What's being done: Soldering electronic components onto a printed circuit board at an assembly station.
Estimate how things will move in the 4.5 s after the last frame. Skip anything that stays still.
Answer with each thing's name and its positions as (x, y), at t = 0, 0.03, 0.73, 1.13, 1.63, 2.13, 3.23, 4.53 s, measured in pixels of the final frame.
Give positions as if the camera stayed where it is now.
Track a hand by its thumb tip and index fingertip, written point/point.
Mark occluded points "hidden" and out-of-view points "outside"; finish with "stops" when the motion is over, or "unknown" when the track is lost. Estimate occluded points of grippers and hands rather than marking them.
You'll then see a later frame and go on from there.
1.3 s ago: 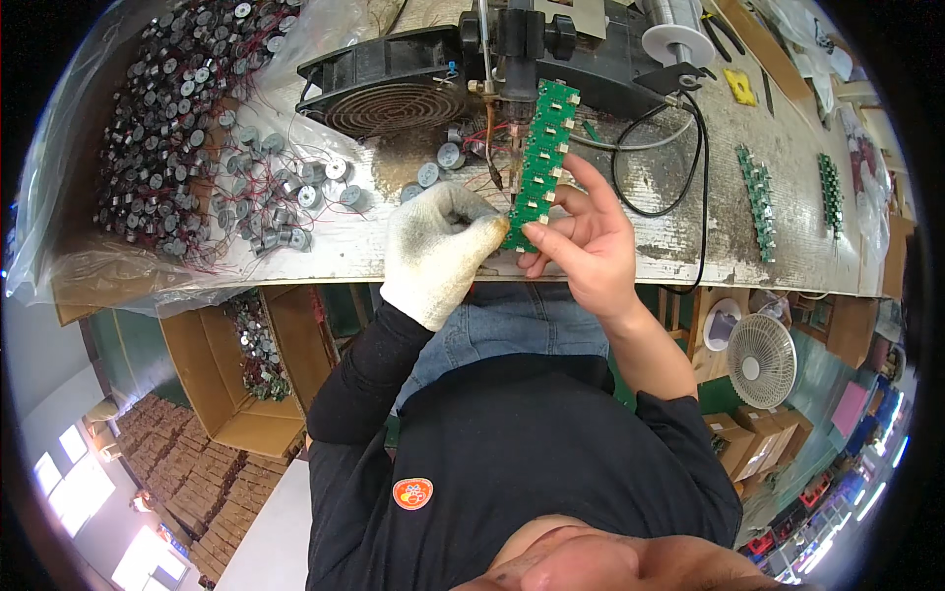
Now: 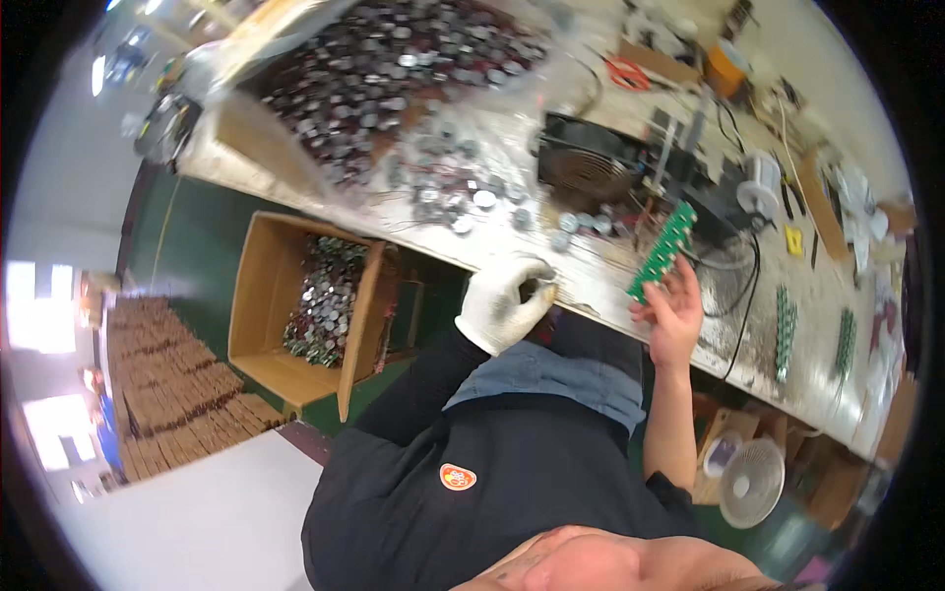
green circuit board strip with wired motors: (663, 251) (664, 252) (668, 246) (654, 235) (650, 236) (649, 252) (651, 249) (665, 236)
small round motor with wires: hidden hidden hidden hidden hidden (462, 220) (537, 260) (561, 241)
left hand: (548, 289)/(546, 273) (536, 284)/(530, 271) (441, 211)/(432, 203) (421, 167)/(425, 166) (428, 129)/(433, 122) (451, 180)/(464, 175) (593, 280)/(590, 284) (608, 266)/(603, 270)
right hand: (646, 287)/(671, 253) (650, 287)/(675, 256) (652, 278)/(674, 247) (641, 266)/(661, 237) (637, 268)/(655, 238) (634, 285)/(652, 258) (635, 299)/(655, 253) (644, 279)/(665, 238)

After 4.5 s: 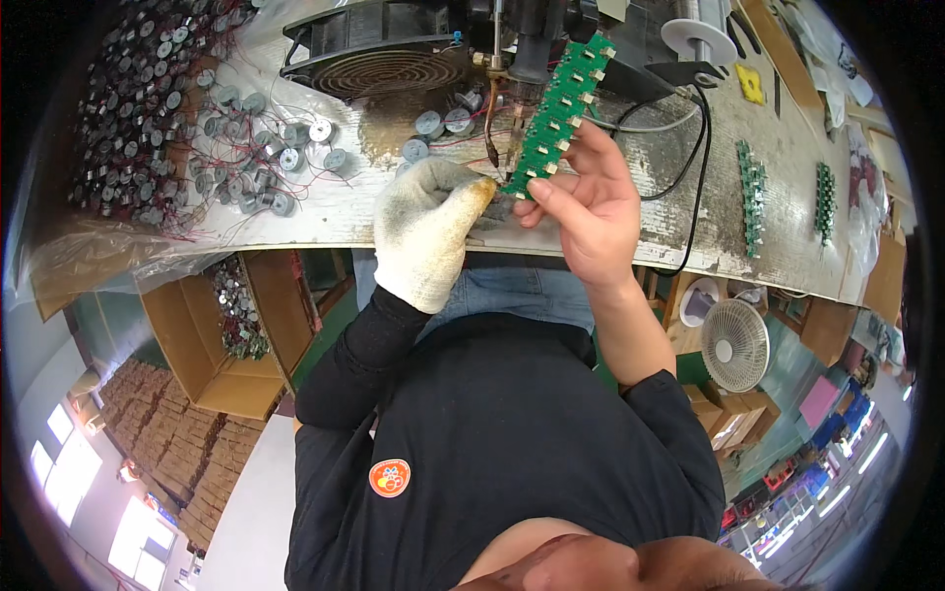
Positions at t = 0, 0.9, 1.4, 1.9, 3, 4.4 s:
green circuit board strip with wired motors: (560, 117) (563, 118) (561, 118) (556, 122) (558, 121) (664, 303)
left hand: (481, 183)/(479, 187) (483, 184)/(483, 189) (483, 185)/(482, 183) (480, 186)/(481, 187) (487, 188)/(484, 192) (666, 313)/(679, 300)
right hand: (539, 186)/(563, 118) (542, 189)/(570, 120) (543, 190)/(569, 116) (538, 191)/(563, 120) (537, 195)/(563, 124) (736, 309)/(746, 280)

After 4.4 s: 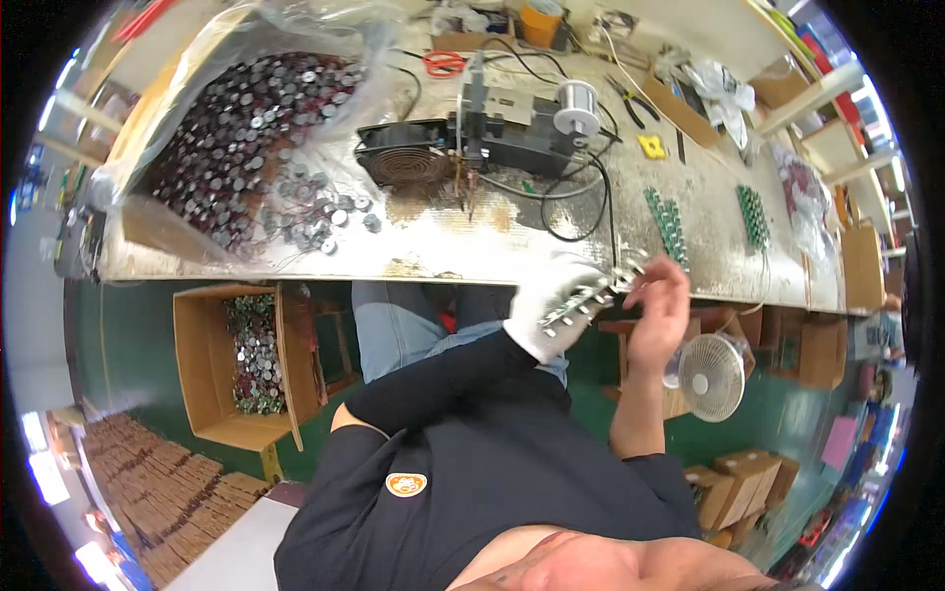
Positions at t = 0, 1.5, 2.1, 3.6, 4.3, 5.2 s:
green circuit board strip with wired motors: (594, 294) (588, 207) (575, 191) (603, 211) (269, 322) hidden
left hand: (599, 303)/(600, 283) (607, 216)/(609, 206) (585, 200)/(587, 192) (590, 204)/(602, 195) (280, 312)/(275, 314) (255, 277)/(231, 275)
right hand: (653, 283)/(655, 263) (633, 209)/(623, 202) (611, 189)/(600, 187) (580, 229)/(605, 199) (590, 209)/(580, 202) (597, 331)/(597, 325)

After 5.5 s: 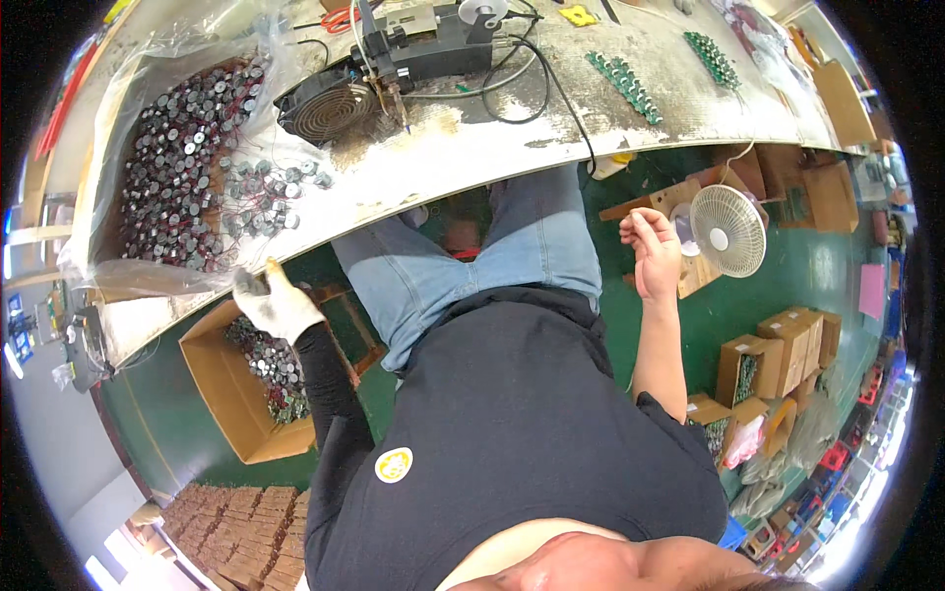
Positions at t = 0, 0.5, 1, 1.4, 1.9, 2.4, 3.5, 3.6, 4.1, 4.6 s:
green circuit board strip: (616, 83) (616, 83) (616, 83) (616, 83) (616, 83) (608, 79) (537, 125) (538, 126) (506, 157) (449, 180)
left hand: (267, 262)/(238, 268) (324, 304)/(294, 306) (327, 267)/(292, 268) (305, 220)/(279, 213) (313, 194)/(296, 181) (260, 204)/(252, 195) (357, 186)/(359, 184) (372, 182)/(377, 181) (391, 174)/(404, 177) (404, 169)/(412, 173)
right hand: (637, 217)/(633, 213) (596, 219)/(592, 217) (619, 243)/(613, 238) (619, 241)/(613, 238) (623, 204)/(618, 201) (615, 97)/(625, 75) (554, 145)/(557, 138) (554, 145)/(560, 135) (505, 154)/(502, 136) (452, 177)/(452, 162)

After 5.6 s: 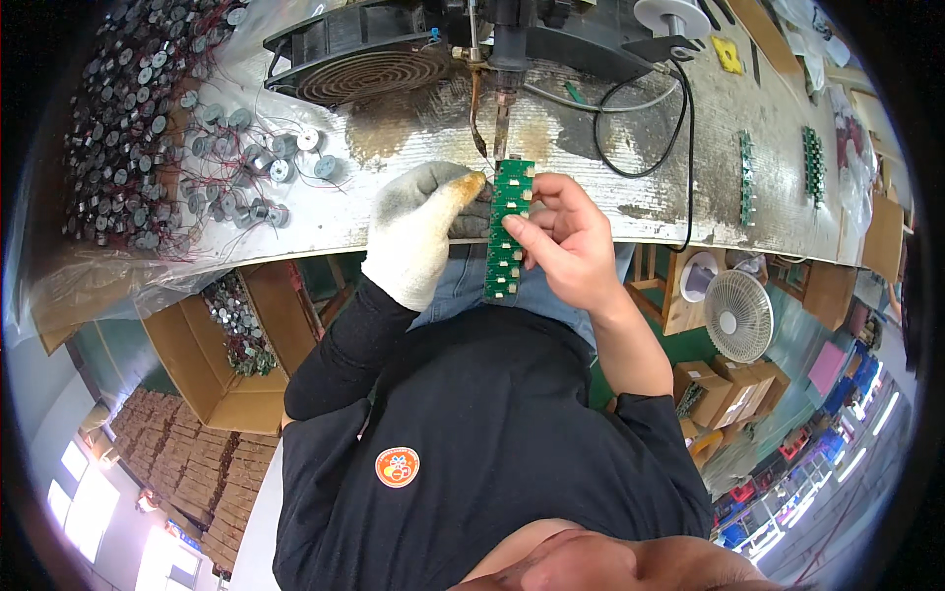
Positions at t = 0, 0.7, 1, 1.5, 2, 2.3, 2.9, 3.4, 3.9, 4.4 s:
small round motor with wires: hidden hidden hidden hidden hidden hidden (284, 168) (285, 148) (367, 200) hidden
left hand: (467, 178)/(480, 181) (462, 180)/(476, 183) (470, 182)/(478, 186) (477, 186)/(475, 190) (477, 190)/(475, 196) (475, 184)/(473, 190) (360, 183)/(316, 157) (318, 185)/(312, 174) (432, 214)/(432, 199) (473, 200)/(477, 196)
right hand: (514, 224)/(518, 194) (511, 226)/(517, 198) (513, 226)/(519, 199) (510, 229)/(517, 202) (511, 232)/(517, 206) (510, 227)/(517, 200) (525, 208)/(530, 180) (530, 204)/(534, 176) (515, 225)/(523, 171) (513, 230)/(517, 172)

